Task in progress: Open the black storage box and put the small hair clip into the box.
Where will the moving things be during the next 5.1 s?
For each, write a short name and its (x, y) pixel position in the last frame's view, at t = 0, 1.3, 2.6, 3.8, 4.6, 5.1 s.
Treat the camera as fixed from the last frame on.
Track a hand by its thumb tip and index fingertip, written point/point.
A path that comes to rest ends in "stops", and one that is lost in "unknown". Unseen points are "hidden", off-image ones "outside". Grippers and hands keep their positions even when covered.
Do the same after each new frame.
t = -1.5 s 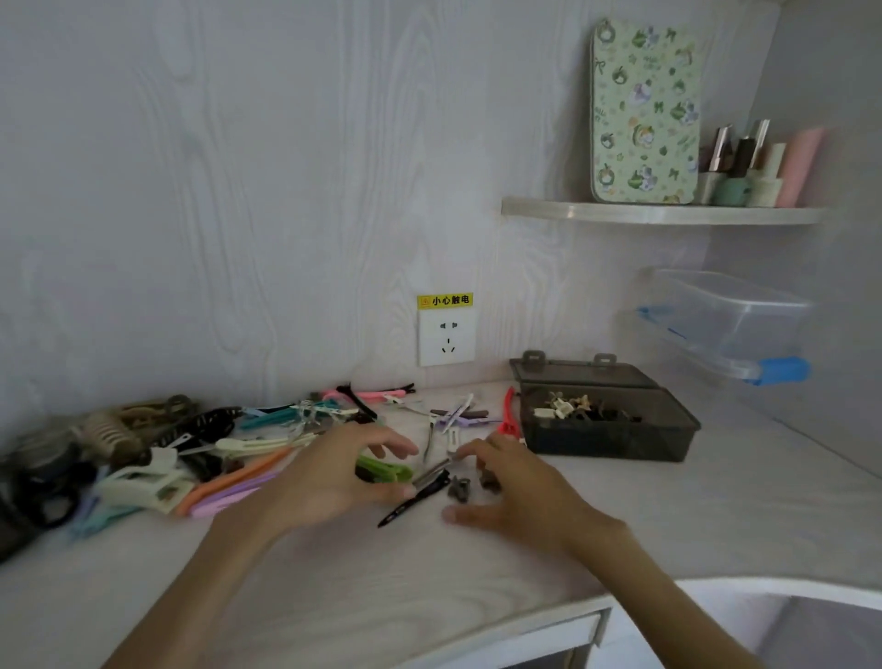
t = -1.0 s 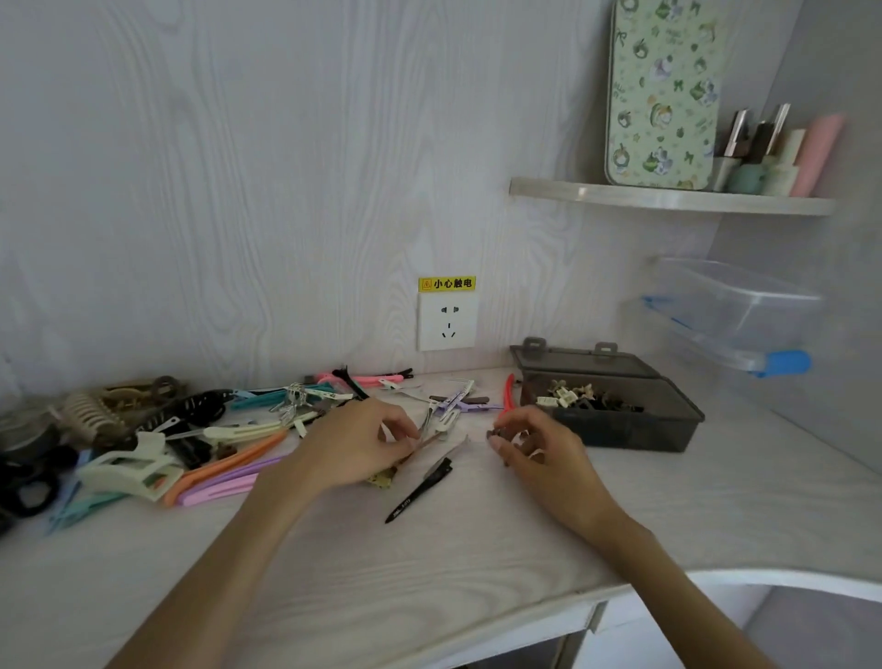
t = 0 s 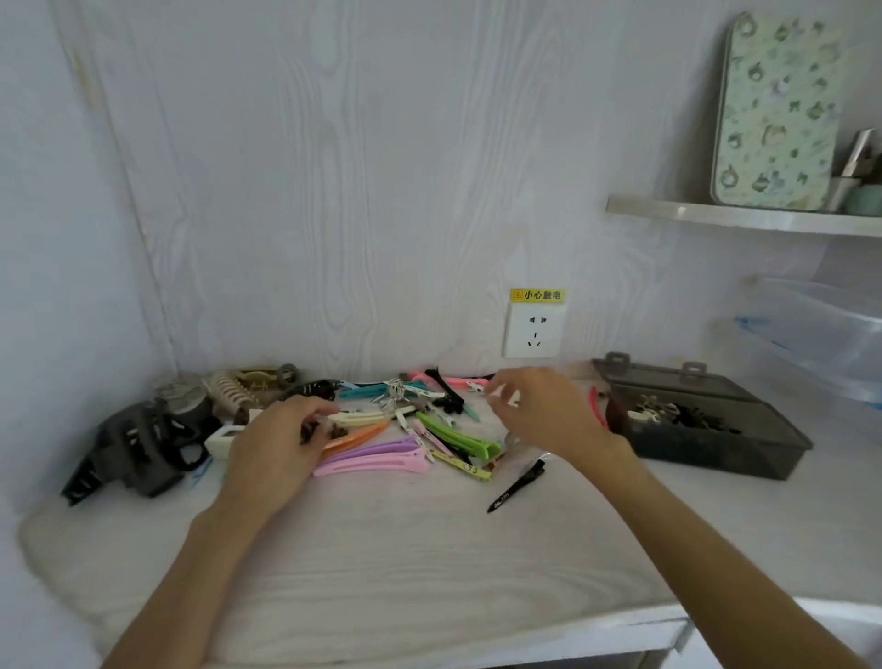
long teal hair clip: (364, 390) (364, 390) (364, 390) (364, 390) (364, 390) (404, 419)
small black claw clip: hidden (307, 392) (526, 415) (723, 410) (703, 399) hidden
left hand: (323, 424)/(339, 404) (276, 374)/(259, 358) (552, 387)/(528, 397) (705, 409)/(691, 393) (397, 373)/(416, 369) (376, 400)/(394, 392)
right hand: (491, 393)/(481, 387) (359, 374)/(343, 369) (526, 432)/(529, 422) (738, 407)/(704, 391) (480, 355)/(453, 354) (460, 379)/(453, 380)

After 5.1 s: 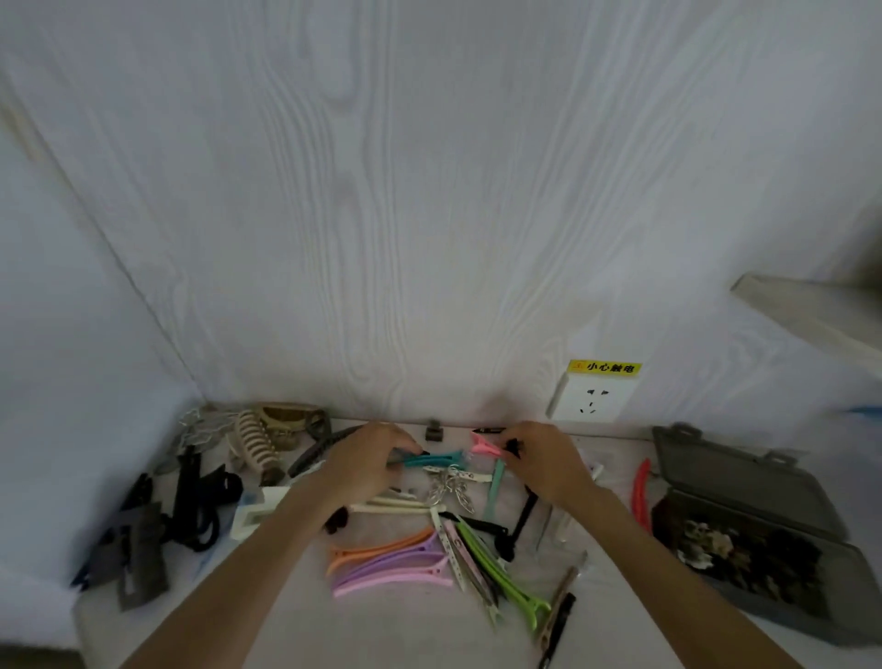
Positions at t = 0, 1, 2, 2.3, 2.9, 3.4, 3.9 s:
long coral pink hair clip: (489, 446) (522, 480) stops
cream rectangular claw clip: (259, 515) (259, 515) (259, 515) (259, 515) (259, 515) (274, 518) (299, 549)
small dark brown claw clip: (434, 432) hidden (512, 549) (673, 518) hidden hidden hidden
left hand: (402, 465)/(423, 449) (270, 467)/(261, 441) (411, 601)/(418, 572) (537, 551)/(528, 526) (575, 542)/(573, 514) (239, 536)/(224, 480) (209, 529)/(242, 510)
right hand: (495, 449)/(488, 442) (393, 472)/(364, 450) (509, 564)/(516, 540) (672, 531)/(673, 518) (760, 528)/(734, 514) (324, 521)/(303, 501) (296, 469)/(277, 457)

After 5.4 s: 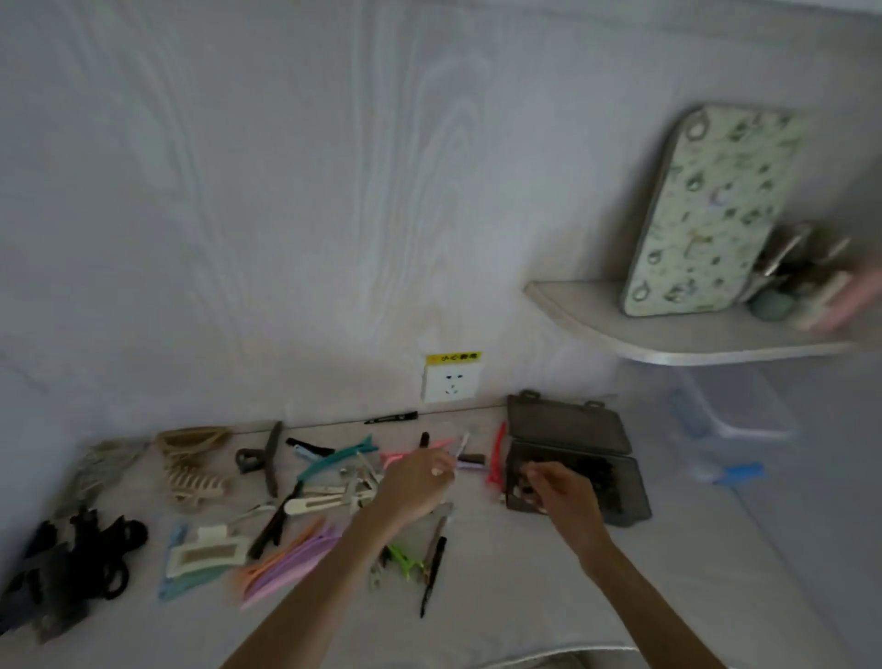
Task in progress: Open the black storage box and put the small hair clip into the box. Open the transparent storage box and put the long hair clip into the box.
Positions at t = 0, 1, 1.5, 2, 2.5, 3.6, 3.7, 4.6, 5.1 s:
transparent lidded storage box: (733, 406) (737, 402) (669, 453) (613, 500) (458, 481) (413, 469) (411, 471) (398, 474) (412, 473)
left hand: (447, 468)/(458, 465) (515, 463)/(505, 483) (511, 466)/(508, 484) (507, 450)/(520, 481) (418, 479)/(410, 491) (391, 418)/(379, 413) (378, 420)/(368, 427) (361, 407)/(360, 417) (379, 402)/(371, 442)
right hand: (527, 476)/(518, 479) (722, 428)/(706, 444) (736, 491)/(738, 518) (686, 537)/(676, 567) (519, 478)/(521, 512) (431, 476)/(427, 512) (433, 474)/(431, 510) (419, 479)/(421, 516) (425, 478)/(426, 504)

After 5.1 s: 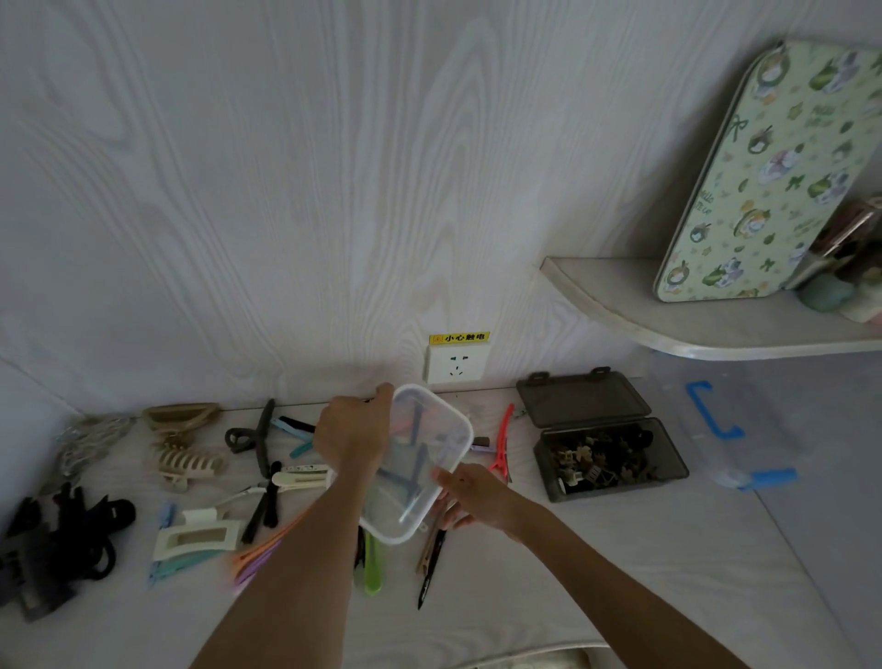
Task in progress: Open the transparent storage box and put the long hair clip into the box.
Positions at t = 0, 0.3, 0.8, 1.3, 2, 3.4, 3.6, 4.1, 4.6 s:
transparent lidded storage box: (413, 462) (421, 463) (405, 426) (373, 467) (383, 475) (240, 476) (291, 457) (350, 422) (378, 428)
long coral pink hair clip: (422, 432) (422, 432) (422, 432) (422, 432) (422, 432) (422, 432) (419, 449) (412, 492) (422, 502)
long cream hair clip: (300, 479) hidden hidden hidden hidden hidden (332, 537) (330, 557) (330, 557)
left hand: (380, 384)/(372, 425) (389, 384)/(384, 426) (360, 411)/(381, 435) (397, 424)/(331, 423) (360, 493)/(348, 436) (120, 503)/(127, 441) (186, 473)/(182, 425) (267, 433)/(260, 397) (309, 440)/(304, 406)
right hand: (428, 468)/(428, 496) (458, 462)/(449, 487) (417, 455)/(402, 474) (394, 413)/(416, 427) (437, 409)/(439, 448) (323, 470)/(333, 427) (347, 516)/(357, 473) (398, 450)/(402, 428) (459, 502)/(438, 475)

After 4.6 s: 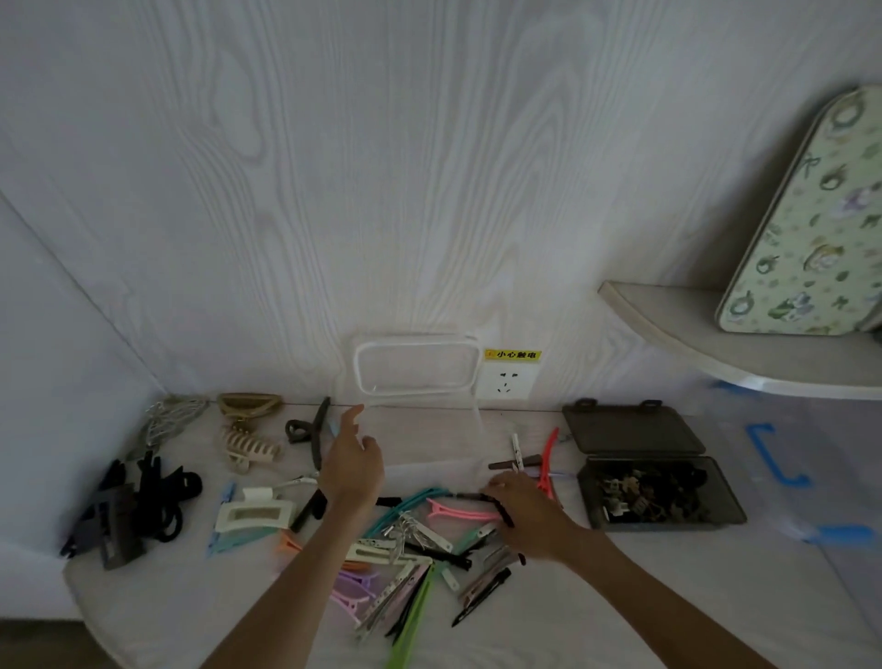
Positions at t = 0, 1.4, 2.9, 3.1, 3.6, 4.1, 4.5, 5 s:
long teal hair clip: (405, 509) (405, 509) (394, 506) (373, 494) (382, 422) (401, 516) stops
long coral pink hair clip: (462, 512) (411, 420) (386, 510) stops
long red hair clip: (547, 463) (547, 463) (536, 515) (526, 536) (511, 571) stops
slim white patterned hair clip: hidden (433, 530) (433, 530) (433, 530) (433, 530) (433, 530) (371, 547) (342, 507)
left hand: (362, 436)/(360, 404) (359, 408)/(357, 366) (366, 516)/(366, 496) (339, 503)/(344, 482) (352, 440)/(350, 416) (365, 546)/(377, 520) (364, 549)/(365, 535) (349, 469)/(354, 465)
right hand: (499, 516)/(479, 487) (429, 427)/(420, 417) (494, 524)/(480, 511) (504, 505)/(493, 486) (436, 463)/(430, 415) (437, 535)/(430, 522) (437, 524)/(428, 512) (474, 473)/(472, 466)

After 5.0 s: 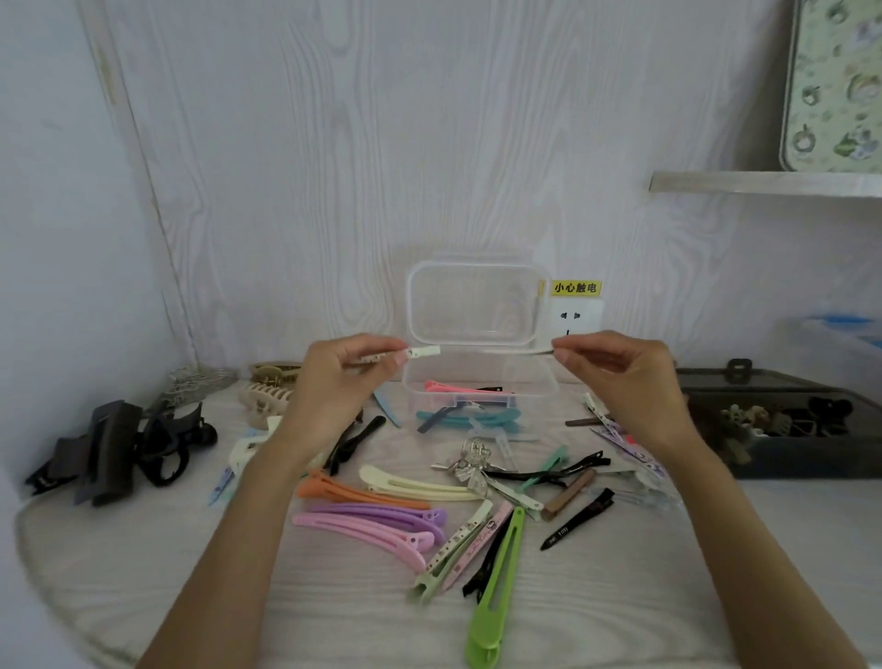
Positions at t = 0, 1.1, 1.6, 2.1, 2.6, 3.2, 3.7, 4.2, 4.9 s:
long green hair clip: (498, 589) (498, 589) (498, 589) (498, 589) (498, 589) (498, 589) (463, 511) (486, 436) (466, 308)
long cream hair clip: (415, 484) (424, 457) (451, 330) (478, 403) stops
long purple hair clip: (382, 515) (382, 515) (382, 515) (382, 515) (382, 515) (382, 515) (402, 477) (419, 444) (409, 355)
long light pink hair clip: (367, 531) (367, 531) (367, 531) (367, 531) (367, 531) (367, 531) (333, 518) (251, 539) (251, 539)
black hair clip with white lettering: (572, 468) (530, 433) (523, 382) stops
slim white patterned hair clip: (405, 355) (479, 393) (479, 393) (479, 393) (479, 393) (479, 393) (479, 393) hidden hidden
left hand: (406, 354)/(413, 345) (418, 465)/(420, 455) (432, 338)/(441, 330) (484, 439)/(497, 432) (441, 434)/(441, 412) (453, 479)/(447, 476) (467, 556)/(457, 455) (456, 461)/(461, 451) (444, 341)/(440, 313)
right hand: (558, 353)/(554, 339) (546, 425)/(538, 443) (527, 357)/(517, 340) (493, 438)/(494, 417) (497, 459)/(491, 449) (532, 557)/(473, 451) (478, 497)/(473, 471) (507, 438)/(491, 421) (543, 360)/(516, 349)

